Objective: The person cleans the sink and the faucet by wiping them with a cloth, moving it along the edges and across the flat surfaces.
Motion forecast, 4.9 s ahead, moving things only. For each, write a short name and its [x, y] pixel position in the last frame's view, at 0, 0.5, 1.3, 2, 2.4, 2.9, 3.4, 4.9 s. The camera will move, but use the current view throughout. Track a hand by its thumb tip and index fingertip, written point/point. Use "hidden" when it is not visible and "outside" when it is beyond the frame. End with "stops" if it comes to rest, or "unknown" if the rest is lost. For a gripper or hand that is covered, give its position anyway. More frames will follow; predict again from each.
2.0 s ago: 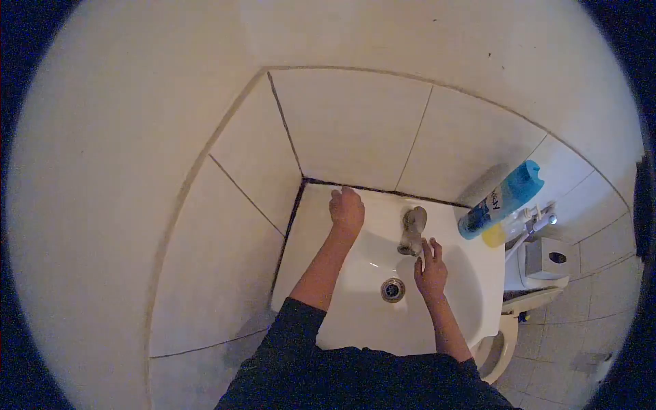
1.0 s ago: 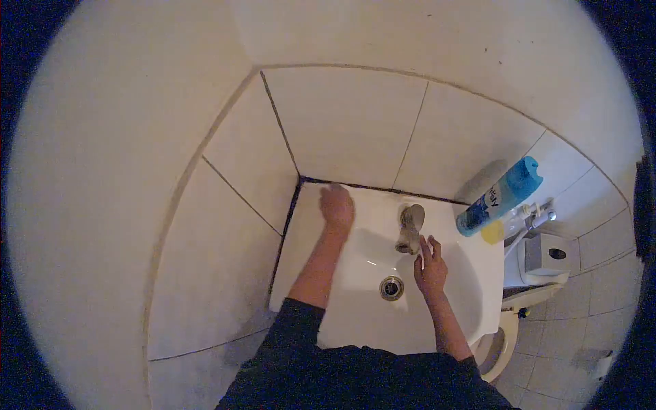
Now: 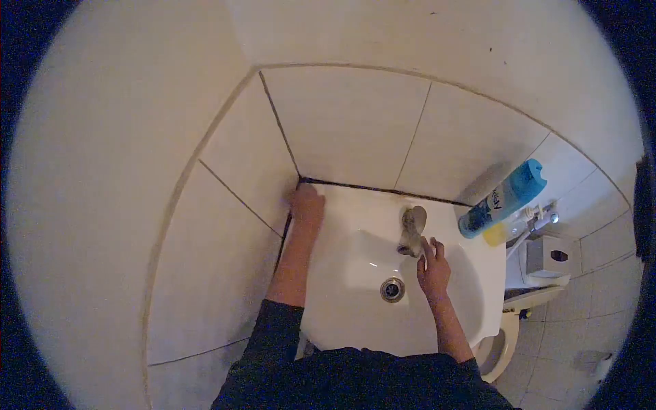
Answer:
small white cleaning cloth: [309, 191] [342, 192] [345, 195] [345, 193] [357, 195] [344, 191] [371, 200] [350, 203]
left hand: [324, 196]/[313, 192] [353, 199]/[339, 191] [346, 198]/[339, 194] [350, 196]/[339, 188] [369, 203]/[359, 196] [352, 194]/[341, 188] [377, 209]/[368, 202] [366, 295]/[363, 293]
right hand: [425, 256]/[426, 236] [422, 256]/[424, 236] [422, 253]/[424, 234] [421, 250]/[423, 232] [422, 250]/[424, 232] [426, 253]/[425, 237] [424, 253]/[423, 235] [351, 212]/[352, 193]

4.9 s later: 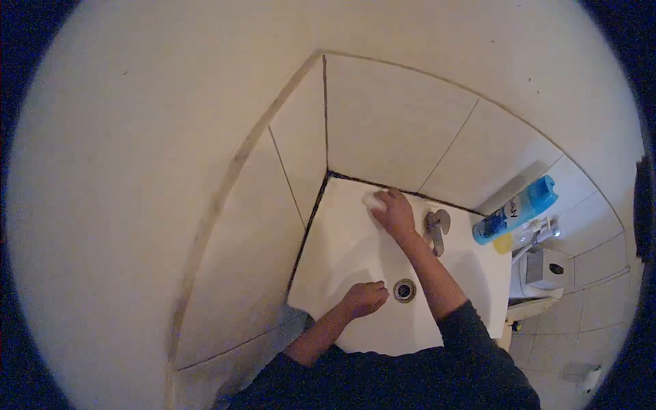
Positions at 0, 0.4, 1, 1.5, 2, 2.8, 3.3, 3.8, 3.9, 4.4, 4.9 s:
small white cleaning cloth: [376, 202] [384, 201] [338, 181] [336, 180] [345, 192] [335, 182] [337, 179] [336, 186] [343, 179] [338, 187] [325, 209]
right hand: [376, 210]/[379, 192] [380, 208]/[386, 191] [339, 190]/[339, 172] [338, 186]/[333, 169] [351, 200]/[345, 185] [338, 187]/[331, 174] [340, 185]/[331, 172] [339, 192]/[331, 179] [340, 192]/[335, 178] [340, 192]/[334, 177] [327, 220]/[320, 203]

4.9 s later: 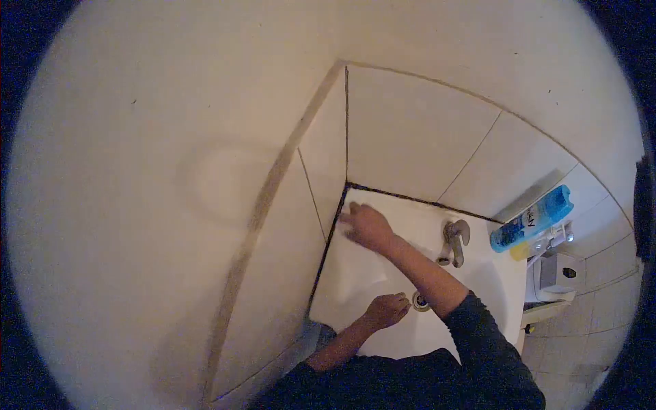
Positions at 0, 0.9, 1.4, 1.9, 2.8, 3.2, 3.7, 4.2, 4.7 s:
small white cleaning cloth: [348, 221] [357, 188] [360, 193] [358, 193] [357, 190] [402, 208] [410, 206] [376, 194] [367, 205]
right hand: [351, 232]/[344, 215] [358, 193]/[355, 186] [356, 197]/[354, 190] [356, 198]/[350, 188] [355, 198]/[357, 183] [400, 215]/[406, 200] [403, 211]/[411, 197] [372, 201]/[375, 183] [367, 213]/[371, 197]

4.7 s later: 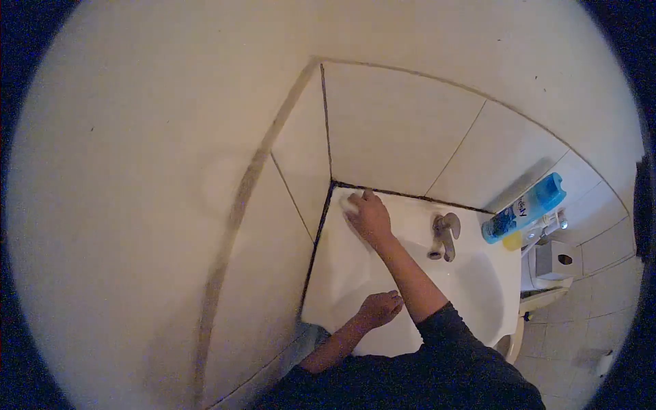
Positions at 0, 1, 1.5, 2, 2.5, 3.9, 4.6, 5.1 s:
small white cleaning cloth: [353, 204] [381, 233] [356, 271] [354, 210] [339, 215] [340, 196] [346, 201] [341, 194]
right hand: [353, 212]/[356, 196] [375, 243]/[376, 225] [358, 273]/[356, 257] [352, 226]/[346, 213] [345, 219]/[337, 205] [342, 208]/[334, 195] [355, 202]/[344, 191] [341, 201]/[337, 188]

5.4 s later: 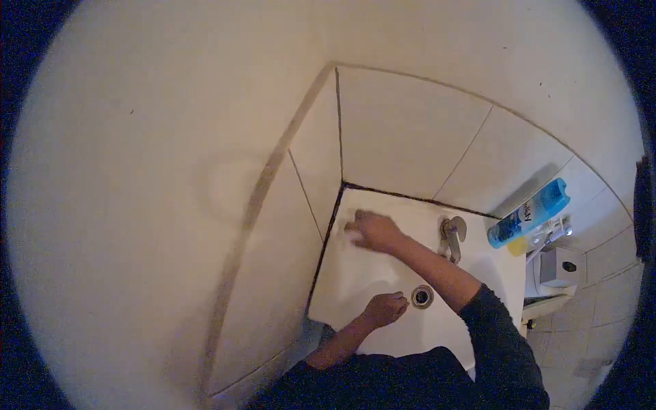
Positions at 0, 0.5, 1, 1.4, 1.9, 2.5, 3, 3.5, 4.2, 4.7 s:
small white cleaning cloth: [355, 232] [349, 237] [358, 272] [386, 248] [354, 209] [407, 249] [376, 233] [371, 198] [382, 197] [403, 205]
left hand: [406, 304]/[399, 304] [406, 304]/[401, 303] [406, 297]/[404, 296] [406, 303]/[400, 302] [407, 303]/[399, 304] [397, 279]/[399, 274] [388, 232]/[374, 218] [380, 208]/[374, 192] [392, 203]/[381, 191] [407, 208]/[397, 204]
right hand: [356, 245]/[346, 232] [350, 245]/[342, 233] [357, 282]/[350, 267] [382, 261]/[377, 246] [354, 219]/[347, 205] [407, 254]/[413, 241] [413, 289]/[417, 271] [417, 308]/[417, 300] [448, 263]/[455, 254] [439, 257]/[447, 246]

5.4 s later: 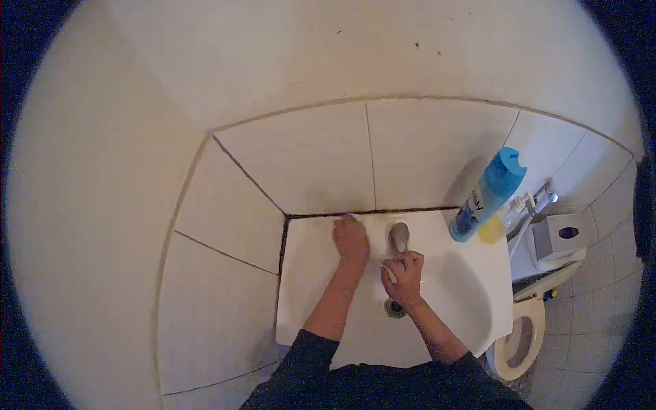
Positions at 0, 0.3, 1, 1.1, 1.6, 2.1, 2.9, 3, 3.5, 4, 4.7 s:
small white cleaning cloth: [352, 221] [345, 223] [341, 219] [365, 218] [350, 221] [371, 220] [376, 221] [356, 218] [375, 226] [365, 218] [344, 242]
left hand: [354, 222]/[347, 220] [353, 226]/[344, 223] [348, 222]/[336, 217] [367, 223]/[356, 217] [363, 225]/[356, 218] [377, 225]/[365, 215] [382, 228]/[372, 216] [370, 227]/[362, 215] [383, 236]/[372, 220] [376, 225]/[365, 212] [349, 241]/[339, 235]

